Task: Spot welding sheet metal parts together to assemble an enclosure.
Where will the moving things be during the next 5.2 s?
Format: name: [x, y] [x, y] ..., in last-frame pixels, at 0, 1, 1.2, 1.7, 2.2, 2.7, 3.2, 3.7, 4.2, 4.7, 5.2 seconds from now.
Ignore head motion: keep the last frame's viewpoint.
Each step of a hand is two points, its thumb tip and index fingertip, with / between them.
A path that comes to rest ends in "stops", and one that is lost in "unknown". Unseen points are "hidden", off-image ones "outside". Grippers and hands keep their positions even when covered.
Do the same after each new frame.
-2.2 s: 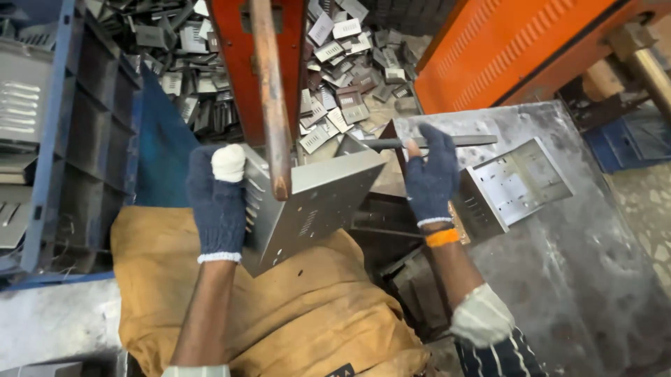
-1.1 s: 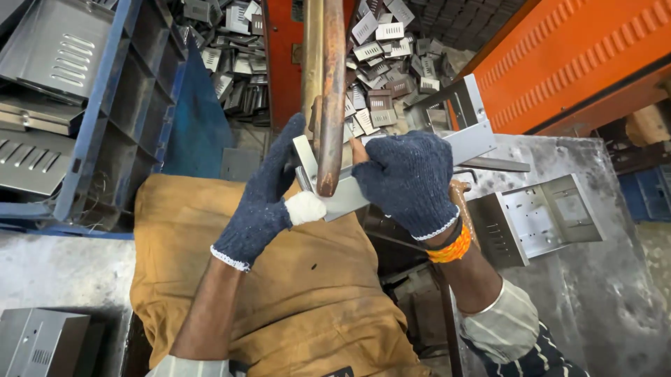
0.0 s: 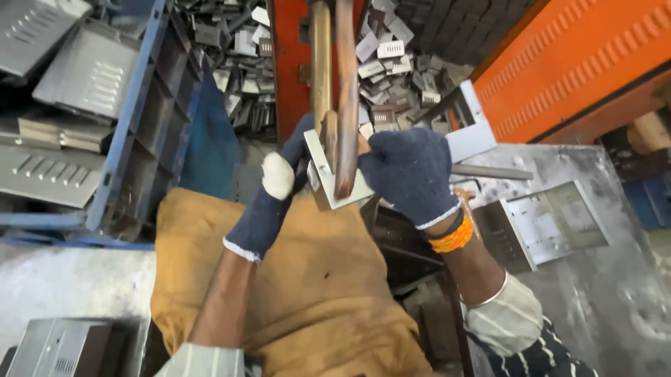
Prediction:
sheet metal enclosure with louvered sides: [398, 157] [279, 137] [275, 119] [272, 105] [274, 110] [291, 199] [310, 216] [311, 211] [315, 216] [312, 201] [283, 117]
wooden-handled hammer: [465, 215] [465, 215] [465, 215] [465, 215] [465, 215] [476, 216] [420, 261] [410, 259] [430, 251] [469, 205] [476, 218]
left hand: [287, 139]/[307, 118] [306, 146]/[284, 149] [308, 143]/[279, 140] [310, 142]/[289, 132] [313, 143]/[292, 134] [320, 210]/[293, 213] [319, 197]/[304, 218] [320, 203]/[302, 211] [325, 201]/[307, 214] [314, 191]/[295, 201] [316, 131]/[294, 128]
right hand: [362, 151]/[377, 157] [354, 194]/[365, 132] [342, 188]/[359, 125] [338, 181]/[360, 127] [344, 185]/[360, 131] [459, 190]/[468, 186] [414, 253]/[411, 242] [413, 258]/[408, 245] [422, 238]/[418, 234] [458, 205]/[460, 179] [369, 158]/[369, 121]

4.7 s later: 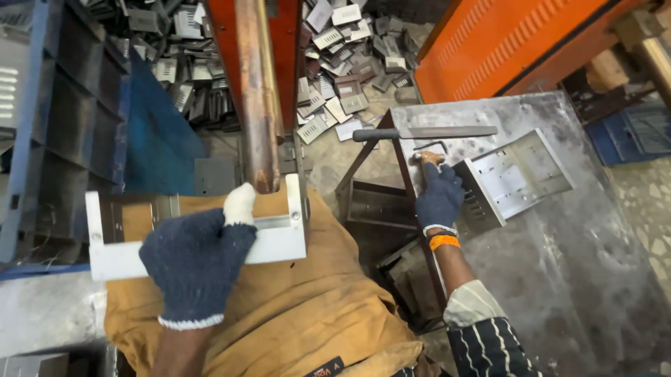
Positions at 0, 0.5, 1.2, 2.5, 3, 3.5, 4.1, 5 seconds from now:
sheet metal enclosure with louvered sides: [199, 236] [177, 144] [169, 159] [530, 183] [547, 187] [527, 189] stops
wooden-handled hammer: [437, 188] [442, 201] stops
perforated sheet metal chassis: [37, 367] [37, 367] [37, 367] [37, 367] [37, 367] [37, 367] outside [198, 228]
left hand: [249, 202]/[232, 215] [244, 134]/[219, 133] [233, 145]/[211, 149] [444, 264]/[439, 248] [411, 254]/[409, 237] [206, 251]/[205, 235] [68, 372]/[27, 369] [197, 237]/[205, 226]
right hand: [427, 189]/[426, 162] [308, 158]/[308, 114] [314, 149]/[287, 128] [486, 193]/[497, 190] [478, 173]/[494, 168] [230, 245]/[228, 233] [150, 326]/[143, 311] [242, 254]/[235, 217]

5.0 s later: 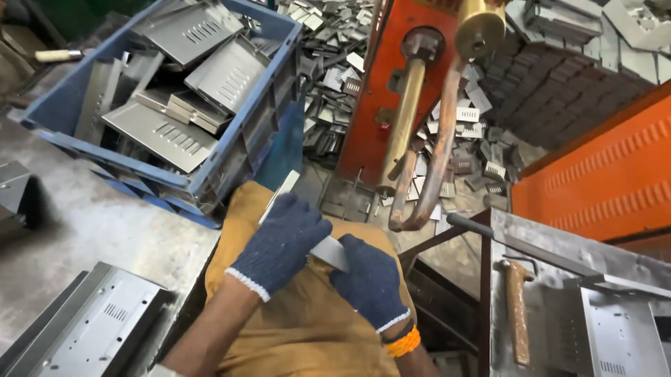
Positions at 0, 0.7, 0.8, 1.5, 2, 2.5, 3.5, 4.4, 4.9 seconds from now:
perforated sheet metal chassis: [309, 232] [357, 222] [360, 221] [386, 208] outside [522, 249] [496, 255] [543, 215] [549, 210]
louvered metal side panel: [226, 75] [250, 54] [256, 55] [204, 174] [280, 201] [332, 257] [375, 250] [406, 204] [409, 199]
left hand: [307, 240]/[319, 234] [244, 65]/[228, 48] [246, 60]/[232, 52] [244, 158]/[265, 135] [221, 190]/[300, 180] [317, 241]/[344, 255] [363, 212]/[388, 218] [416, 260]/[386, 172] [424, 264]/[393, 166]
right hand: [330, 271]/[340, 237] [350, 258]/[372, 250] [352, 259]/[372, 250] [350, 255]/[380, 252] [585, 270]/[588, 230] [511, 271]/[503, 235] [449, 289]/[459, 260] [459, 237]/[468, 215] [473, 228]/[470, 210]

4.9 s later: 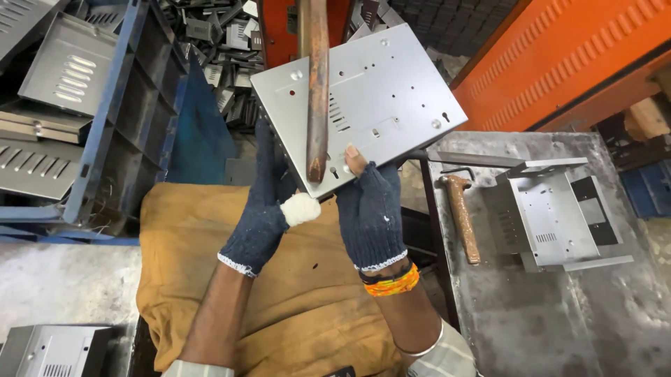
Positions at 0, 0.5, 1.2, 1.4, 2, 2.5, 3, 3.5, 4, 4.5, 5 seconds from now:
perforated sheet metal chassis: [359, 107] [352, 100] [353, 97] [354, 99] [347, 98] [348, 109] [348, 130] [354, 119] [355, 113] stops
louvered metal side panel: [280, 147] [275, 138] [273, 134] [273, 134] [257, 133] [295, 193] [330, 214] [333, 209] [336, 205] stops
left hand: [320, 208]/[266, 118] [318, 207]/[262, 110] [319, 206]/[262, 109] [317, 209]/[262, 113] [290, 164]/[251, 114] [236, 157]/[245, 127] [270, 193]/[269, 150] [267, 191]/[290, 150] [273, 189]/[289, 154] [271, 196]/[288, 155] [274, 190]/[289, 158]
right hand: [354, 154]/[353, 137] [346, 165]/[349, 142] [347, 156]/[348, 142] [348, 156]/[349, 133] [344, 165]/[343, 148] [356, 170]/[358, 139] [397, 159]/[387, 156] [391, 148]/[382, 124] [391, 145]/[382, 120] [389, 140]/[379, 115] [387, 141]/[386, 111]

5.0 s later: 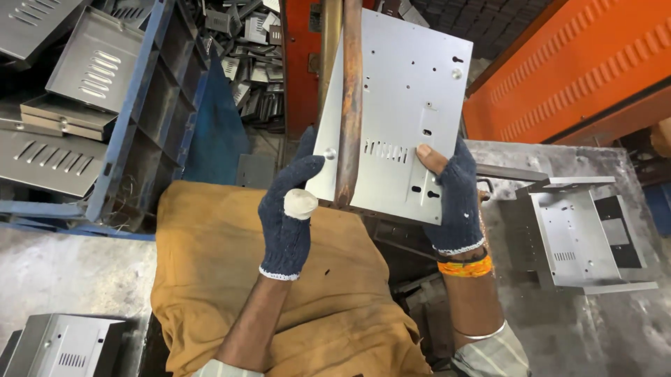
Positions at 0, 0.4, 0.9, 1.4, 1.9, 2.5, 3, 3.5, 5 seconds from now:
perforated sheet metal chassis: [393, 115] [393, 116] [397, 110] [377, 111] [348, 118] [314, 104] [375, 210] [406, 170] [403, 169]
louvered metal side panel: [372, 215] [373, 211] hidden hidden hidden hidden [327, 203] [325, 184] [320, 193]
left hand: [308, 197]/[322, 163] [310, 195]/[320, 164] [367, 220]/[340, 163] [347, 219]/[305, 154] [295, 216]/[269, 168] [259, 202]/[240, 163] [317, 182]/[276, 150] [344, 210]/[309, 128] [276, 153]/[312, 133]
right hand: [425, 150]/[423, 118] [423, 145]/[418, 116] [440, 131]/[428, 111] [418, 134]/[411, 111] [383, 141]/[378, 112] [372, 134]/[362, 106] [435, 173]/[448, 151] [382, 143]/[407, 170] [368, 149]/[395, 172]

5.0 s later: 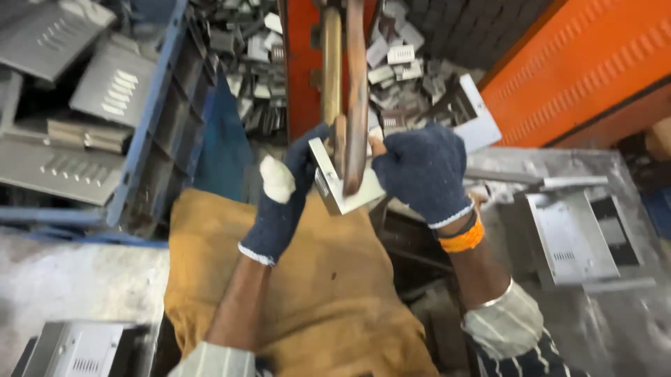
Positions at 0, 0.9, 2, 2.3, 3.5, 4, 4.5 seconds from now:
perforated sheet metal chassis: [404, 162] [317, 221] [269, 140] [271, 137] [327, 244] outside [598, 200]
louvered metal side panel: [325, 186] [333, 238] hidden hidden hidden hidden hidden
left hand: [283, 150]/[316, 131] [248, 224]/[256, 236] [326, 156]/[301, 155] [329, 159]/[302, 156] [384, 239]/[362, 249] [508, 288]/[510, 261] [305, 245]/[301, 230]
right hand: [370, 143]/[396, 165] [409, 230]/[394, 216] [351, 189]/[363, 135] [350, 188]/[363, 135] [413, 187]/[394, 210] [621, 207]/[631, 208] [449, 189]/[454, 182]

